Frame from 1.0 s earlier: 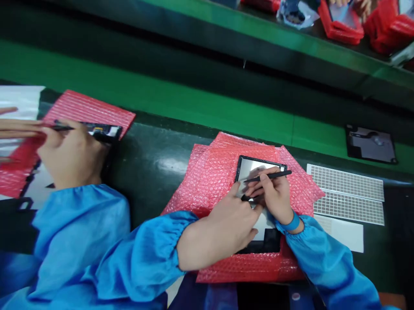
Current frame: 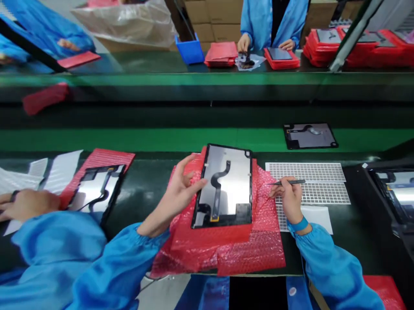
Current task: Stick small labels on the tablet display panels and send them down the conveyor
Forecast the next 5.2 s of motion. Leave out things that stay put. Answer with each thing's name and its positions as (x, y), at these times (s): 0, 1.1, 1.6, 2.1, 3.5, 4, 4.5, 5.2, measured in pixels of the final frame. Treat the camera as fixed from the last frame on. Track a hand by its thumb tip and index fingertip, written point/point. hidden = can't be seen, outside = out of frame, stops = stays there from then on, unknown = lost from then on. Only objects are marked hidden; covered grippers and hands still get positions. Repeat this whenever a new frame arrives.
black tweezers: (289, 183) (290, 182) (293, 182) (292, 180) (316, 202) (285, 165) (286, 167) (281, 166)
tablet display panel: (224, 186) (197, 123) stops
tablet display panel: (310, 135) (295, 137) (286, 137) (278, 137) (211, 193) stops
pink bubble wrap bag: (220, 196) (193, 130) stops
left hand: (210, 171)/(198, 150) (275, 135)/(271, 132) (272, 130)/(267, 128) (268, 118)/(264, 119) (250, 233)/(256, 220) (276, 208)/(276, 196) (269, 207)/(266, 186) (270, 219)/(273, 195)
right hand: (283, 178)/(282, 181) (288, 177)/(281, 182) (290, 175)/(284, 180) (289, 174)/(284, 179) (308, 199)/(309, 201) (278, 161)/(282, 165) (276, 166)/(281, 169) (273, 164)/(276, 168)

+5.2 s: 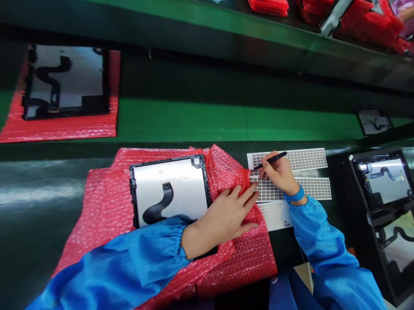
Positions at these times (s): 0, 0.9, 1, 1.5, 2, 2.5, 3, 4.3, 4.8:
black tweezers: (269, 161) (279, 157) (286, 159) (228, 174) (226, 174) (227, 174) (229, 172) (306, 215) (307, 214)
tablet display panel: (171, 200) (171, 200) (171, 200) (183, 205) (180, 205) (179, 205) (178, 205) (175, 210) (175, 210)
left hand: (257, 224)/(258, 194) (260, 227)/(261, 192) (261, 241)/(265, 200) (215, 223)/(210, 198) (212, 224)/(209, 197) (212, 225)/(211, 195) (213, 224)/(211, 192) (274, 265)/(273, 229) (272, 264)/(273, 229)
right hand: (260, 159)/(263, 162) (270, 154)/(273, 158) (278, 155)/(279, 159) (216, 174)/(223, 175) (215, 176)/(222, 177) (214, 176)/(221, 177) (217, 171)/(224, 174) (297, 217)/(296, 216) (298, 215)/(297, 214)

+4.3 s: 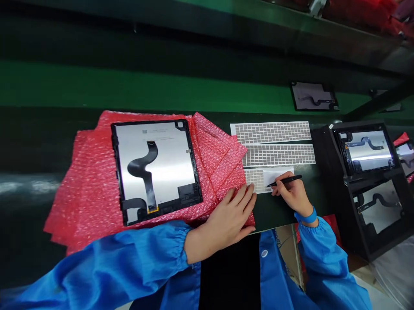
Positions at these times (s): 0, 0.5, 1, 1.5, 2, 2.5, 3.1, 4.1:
black tweezers: (285, 180) (286, 179) (287, 178) (243, 153) (130, 134) (129, 133) (131, 134) (231, 135)
tablet display panel: (157, 171) (157, 171) (157, 171) (162, 165) (168, 167) (154, 162) (156, 165) (140, 168)
pink bubble wrap bag: (152, 177) (152, 177) (152, 177) (152, 177) (152, 177) (152, 177) (152, 177) (137, 177)
left hand: (254, 226)/(255, 195) (252, 224)/(255, 195) (250, 228)/(255, 196) (196, 209)/(193, 173) (177, 204)/(169, 172) (164, 196)/(158, 172) (168, 206)/(165, 175) (96, 163)/(95, 174)
right hand: (275, 180)/(277, 182) (277, 178)/(279, 181) (278, 176)/(280, 180) (232, 152)/(236, 156) (108, 133)/(128, 137) (109, 133)/(129, 139) (111, 136)/(129, 139) (222, 133)/(225, 136)

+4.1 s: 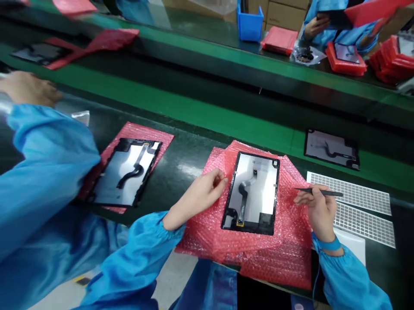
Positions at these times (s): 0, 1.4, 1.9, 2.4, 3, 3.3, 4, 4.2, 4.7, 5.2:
black tweezers: (320, 191) (331, 202) (367, 208) (373, 225) (355, 205) (334, 186) (331, 190) (324, 189) (325, 187) (330, 186)
tablet display panel: (252, 193) (265, 119) stops
tablet display panel: (332, 149) (322, 146) (286, 151) (262, 167) (242, 181) stops
pink bubble wrap bag: (247, 199) (194, 104) stops
left hand: (228, 179)/(222, 185) (298, 135)/(289, 139) (266, 103)/(258, 111) unknown
right hand: (313, 186)/(311, 188) (330, 196)/(319, 197) (363, 202)/(357, 200) (368, 219)/(361, 219) (347, 199)/(342, 201) (328, 181)/(324, 184) (324, 185)/(322, 187) (317, 185)/(317, 187) (318, 183)/(317, 187) (323, 182)/(322, 186)

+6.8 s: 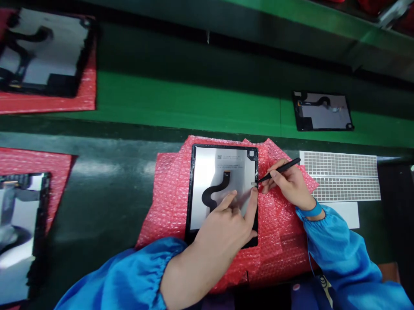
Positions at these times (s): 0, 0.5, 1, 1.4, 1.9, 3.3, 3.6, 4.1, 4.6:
black tweezers: (279, 171) (279, 170) (279, 170) (284, 166) (363, 199) (368, 225) (364, 215) (242, 170) (227, 168)
tablet display panel: (223, 195) (222, 194) (223, 193) (223, 192) (223, 192) (224, 200) (224, 200) (228, 198) (232, 202)
left hand: (247, 228)/(254, 190) (248, 229)/(253, 190) (258, 238)/(253, 186) (259, 235)/(253, 186) (257, 221)/(249, 181) (329, 278)/(323, 231) (318, 284)/(302, 251) (189, 176)/(197, 173) (193, 182)/(200, 179)
right hand: (269, 170)/(271, 173) (270, 170)/(271, 173) (270, 170)/(270, 173) (275, 165)/(274, 168) (353, 195)/(346, 194) (361, 223)/(353, 222) (353, 212)/(345, 210) (225, 171)/(232, 170) (211, 169)/(219, 169)

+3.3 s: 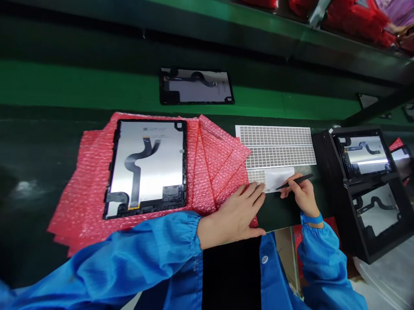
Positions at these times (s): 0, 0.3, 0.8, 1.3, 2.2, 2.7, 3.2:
black tweezers: (295, 182) (272, 164) (135, 123) (139, 133) (140, 132) (139, 129) (192, 120)
tablet display panel: (148, 169) (148, 169) (154, 170) (142, 168) (125, 164) (121, 167) (122, 140)
pink bubble wrap bag: (146, 177) (146, 177) (146, 177) (146, 177) (146, 177) (139, 180) (125, 158)
left hand: (265, 234)/(264, 196) (231, 228)/(225, 206) (104, 145)/(121, 146) (110, 151)/(122, 150) (118, 150)/(124, 153) (112, 151)/(112, 161) (130, 124)/(110, 107)
right hand: (287, 180)/(287, 183) (262, 161)/(263, 165) (107, 119)/(136, 130) (117, 132)/(138, 138) (118, 135)/(135, 139) (114, 123)/(139, 132) (180, 112)/(185, 120)

